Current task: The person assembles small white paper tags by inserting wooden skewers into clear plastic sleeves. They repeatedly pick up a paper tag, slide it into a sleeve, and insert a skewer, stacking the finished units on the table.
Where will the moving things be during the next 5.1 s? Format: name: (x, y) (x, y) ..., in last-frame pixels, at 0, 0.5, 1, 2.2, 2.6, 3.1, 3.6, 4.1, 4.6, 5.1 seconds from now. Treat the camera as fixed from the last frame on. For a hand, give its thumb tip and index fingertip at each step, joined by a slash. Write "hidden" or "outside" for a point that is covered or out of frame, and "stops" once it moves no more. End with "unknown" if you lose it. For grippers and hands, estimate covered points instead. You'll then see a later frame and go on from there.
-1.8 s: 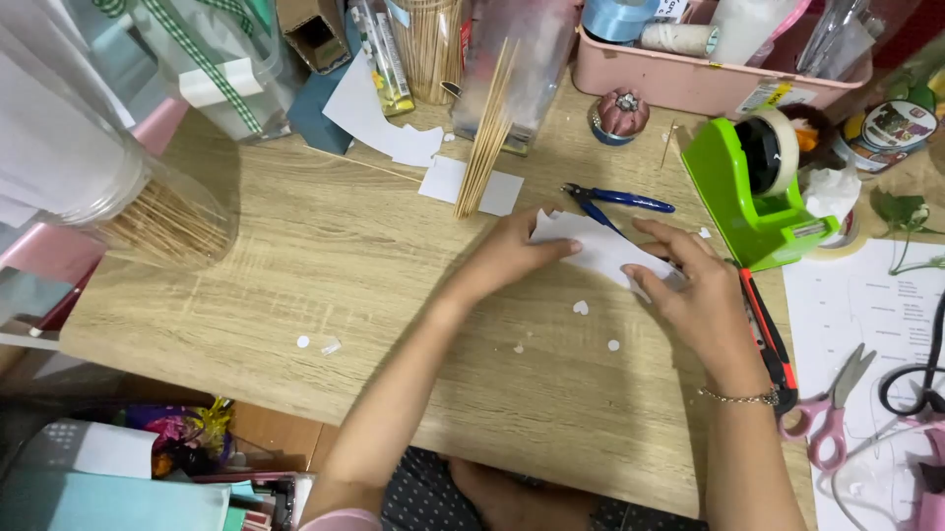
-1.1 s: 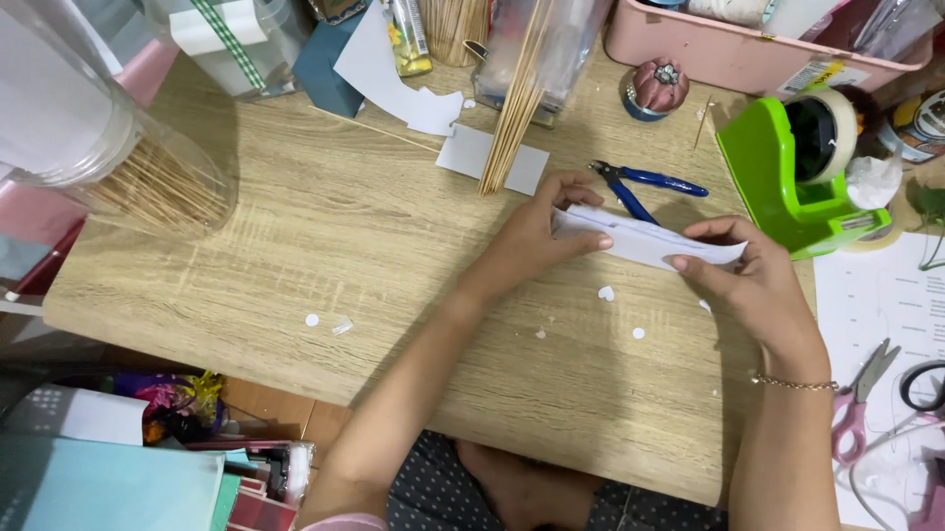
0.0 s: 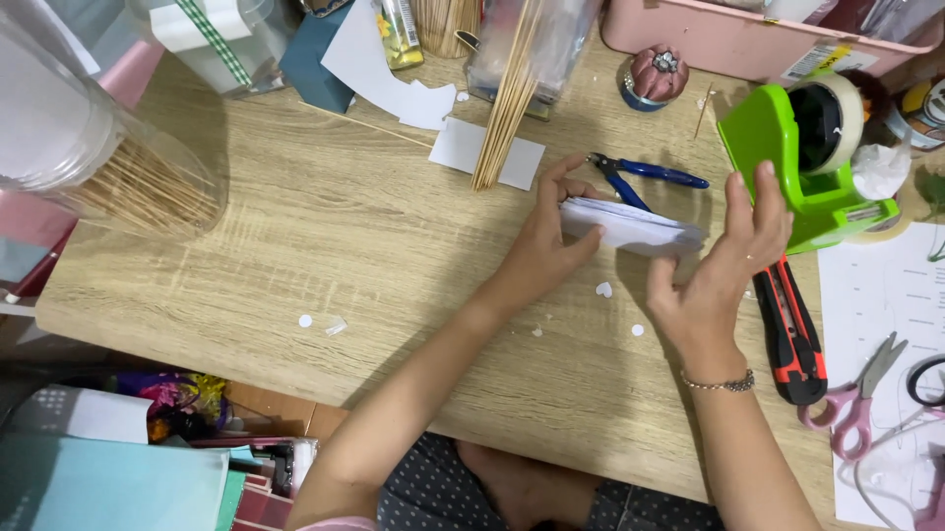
stack of white paper cards: (629, 227) (624, 225) (619, 230) (641, 214) (616, 208) (594, 228) (596, 234) (595, 228) (589, 223) (544, 186)
left hand: (599, 233)/(577, 157) (596, 238)/(585, 159) (589, 237)/(584, 160) (620, 244)/(618, 195) (619, 233)/(614, 192) (622, 224)/(612, 228) (636, 238)/(621, 225) (636, 231)/(614, 221) (627, 225)/(607, 213) (579, 189)/(553, 169)
right hand: (672, 251)/(736, 171) (633, 256)/(648, 188) (643, 245)/(633, 219) (620, 248)/(647, 201) (626, 238)/(654, 196) (616, 236)/(637, 212) (625, 233)/(642, 234) (636, 225)/(650, 233) (618, 237)/(637, 244) (626, 256)/(635, 244)

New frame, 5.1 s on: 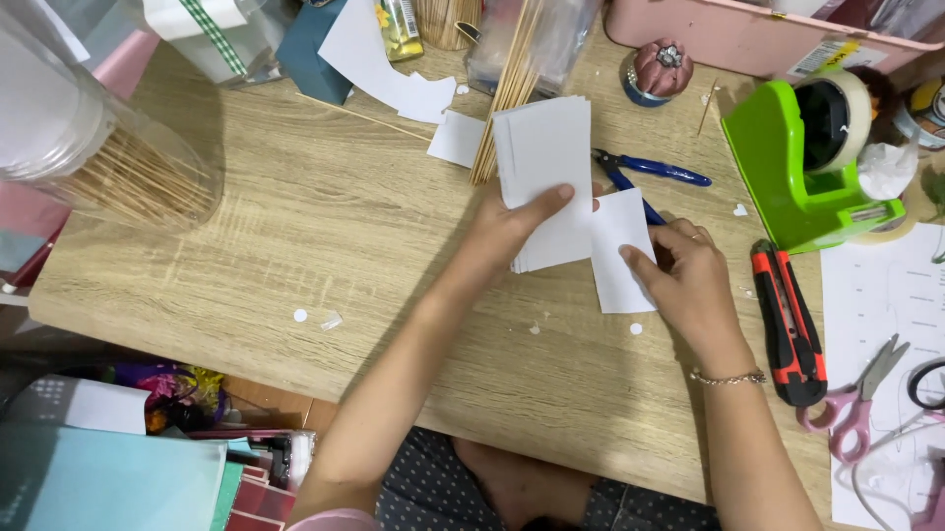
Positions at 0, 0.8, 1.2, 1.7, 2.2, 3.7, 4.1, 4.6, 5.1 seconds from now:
stack of white paper cards: (545, 183) (581, 218) (588, 224) (543, 187) (561, 199) (594, 231) (514, 174) (625, 263) (613, 264)
short white paper card: (623, 251) (657, 263) (657, 263) (657, 263) hidden hidden hidden hidden hidden
white paper card: hidden (593, 219) (621, 227) (732, 223) (661, 285) (661, 285) hidden hidden hidden
white paper card: hidden hidden hidden hidden hidden (621, 238) (653, 266) hidden hidden
left hand: (581, 187)/(555, 165) (605, 230)/(591, 202) (626, 230)/(605, 209) (568, 190)/(570, 175) (585, 206)/(582, 193) (632, 214)/(608, 221) (531, 163)/(543, 146) (622, 242)/(605, 223) (576, 274)/(565, 261)
right hand: (627, 255)/(636, 242) (676, 225)/(677, 210) (647, 239)/(655, 223) (747, 207)/(762, 199) (685, 235)/(693, 213) (635, 239)/(644, 233) (666, 249)/(678, 229) (686, 235)/(670, 218) (640, 243)/(650, 245)

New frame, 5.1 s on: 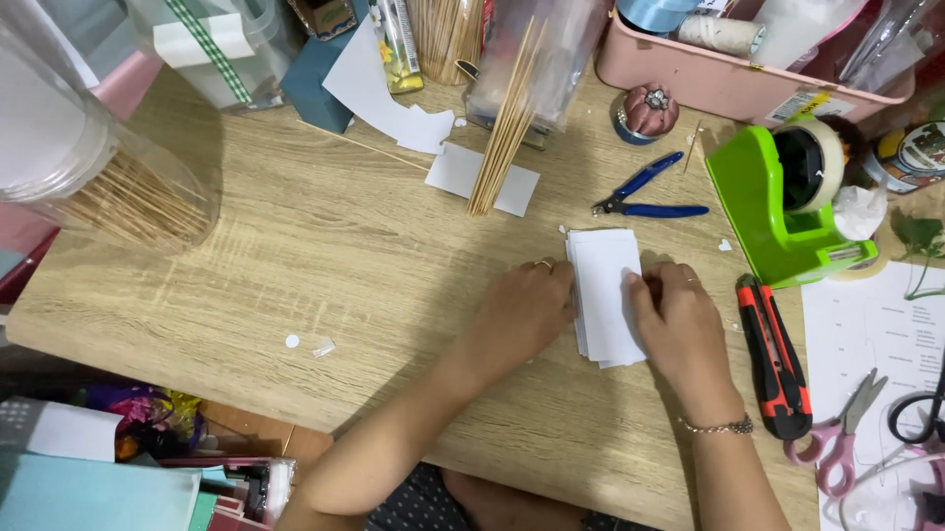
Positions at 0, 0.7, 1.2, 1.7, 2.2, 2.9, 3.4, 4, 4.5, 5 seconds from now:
stack of white paper cards: (607, 295) (608, 293) (612, 294) (613, 293) (620, 295) (759, 229) (701, 226) (418, 186) (355, 246) (355, 246)
left hand: (571, 305)/(560, 292) (577, 313)/(563, 299) (573, 315)/(564, 298) (575, 312)/(567, 299) (579, 313)/(571, 297) (585, 254)/(599, 240) (597, 257)/(614, 237) (396, 208)/(396, 195) (333, 224)/(353, 150) (438, 170)/(452, 190)
right hand: (633, 276)/(641, 278) (622, 287)/(632, 264) (625, 295)/(637, 248) (630, 289)/(632, 244) (639, 283)/(666, 233) (747, 251)/(779, 223) (685, 249)/(698, 238) (672, 265)/(665, 248) (641, 268)/(636, 256) (646, 261)/(638, 254)

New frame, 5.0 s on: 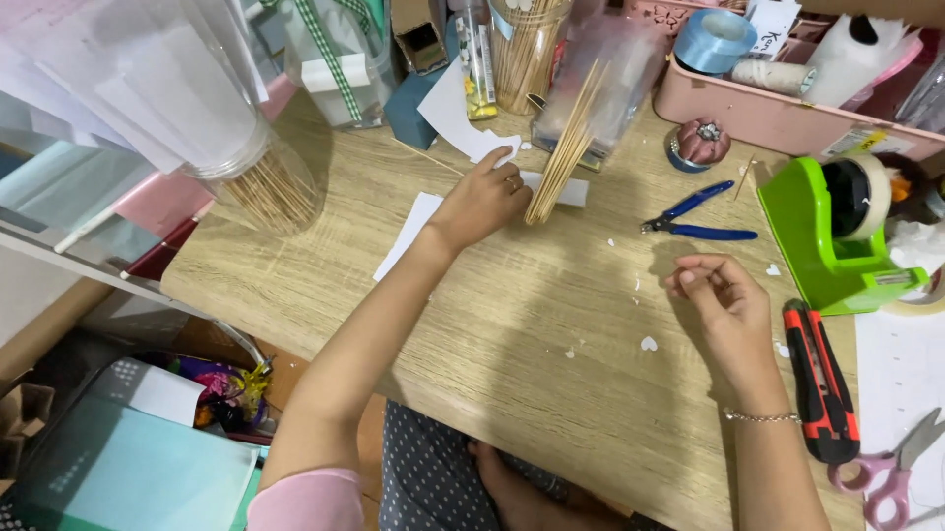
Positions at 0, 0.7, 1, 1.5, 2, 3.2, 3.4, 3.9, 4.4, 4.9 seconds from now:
small white paper rectangle: (549, 189) (434, 225) (419, 237) hidden hidden hidden hidden hidden hidden hidden
bundle of sleeved paper tags on skewers: hidden hidden hidden hidden (107, 100) (661, 315) (745, 347) (682, 300) (660, 309) (663, 312)
left hand: (502, 186)/(513, 203) (451, 258)/(426, 249) (390, 226)/(390, 214) (125, 188)/(67, 172) (229, 177)/(161, 155) (303, 261)/(273, 244) (548, 312)/(597, 315) (624, 359)/(602, 288) (663, 392)/(661, 329) (675, 389)/(652, 305)
right hand: (684, 271)/(678, 266) (680, 273)/(673, 270) (685, 276)/(677, 271) (362, 104)/(348, 76) (152, 95)/(128, 54) unknown

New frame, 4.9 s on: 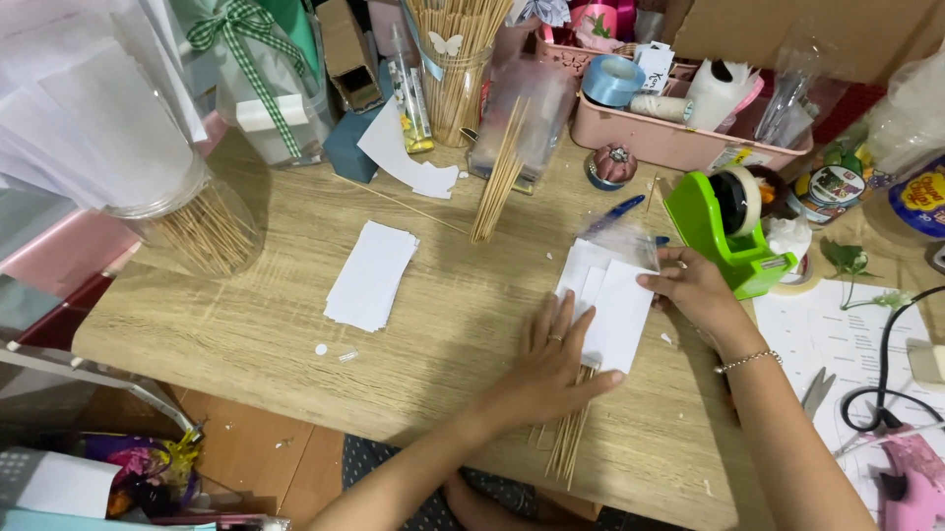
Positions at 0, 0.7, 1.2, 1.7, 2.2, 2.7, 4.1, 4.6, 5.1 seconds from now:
skewer with clear plastic sleeve: (620, 317) (604, 290) (578, 213) (614, 218) (658, 228) (668, 241) (741, 250) (688, 191) (547, 216)
white paper tag: (620, 317) (608, 293) (573, 219) (610, 227) (658, 239) (663, 248) (388, 269) stops
left hand: (621, 380)/(592, 309) (610, 238)/(606, 255) (532, 209)/(526, 220) (561, 226)/(548, 243) (550, 219)/(547, 229) (558, 231)/(571, 239) (376, 308)/(352, 288) (559, 271)/(562, 271) (561, 213)/(560, 221)
right hand: (640, 280)/(653, 259) (637, 229)/(643, 220) (687, 248)/(639, 241) (691, 226)/(688, 220) (769, 222)/(749, 235) (773, 224)/(755, 240) (812, 253)/(792, 241) (736, 228)/(733, 205) (603, 274)/(588, 247)

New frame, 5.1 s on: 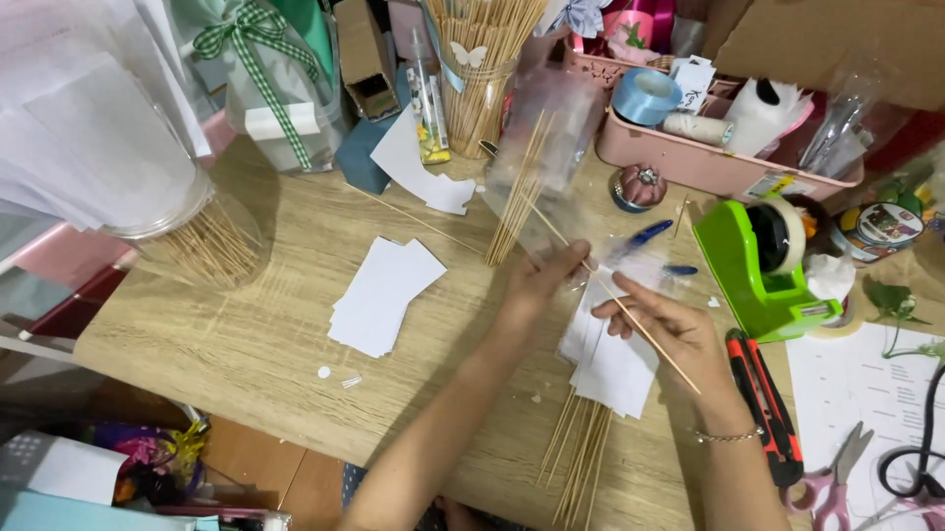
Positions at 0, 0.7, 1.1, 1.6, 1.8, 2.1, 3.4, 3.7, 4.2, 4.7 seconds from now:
skewer with clear plastic sleeve: (569, 248) (571, 179) (521, 158) (519, 161) (522, 168) (529, 169) hidden hidden hidden hidden
white paper tag in clear sleeve on skewer: hidden hidden (619, 348) (619, 348) (619, 348) (617, 350) (607, 264) (614, 253) (687, 256) (697, 268)
left hand: (584, 245)/(581, 253) (595, 267)/(607, 259) (474, 218)/(481, 213) (477, 216)/(480, 215) (489, 216)/(488, 221) (502, 213)/(496, 223) (592, 276)/(585, 274) (611, 265)/(609, 264) (570, 252)/(564, 257) (583, 261)/(600, 278)
right hand: (626, 316)/(611, 284) (609, 316)/(591, 316) (663, 290)/(648, 287) (658, 290)/(646, 287) (649, 291)/(640, 289) (633, 311)/(638, 288) (684, 282)/(685, 254) (735, 285)/(709, 259) (826, 275)/(799, 281) (844, 277)/(820, 289)

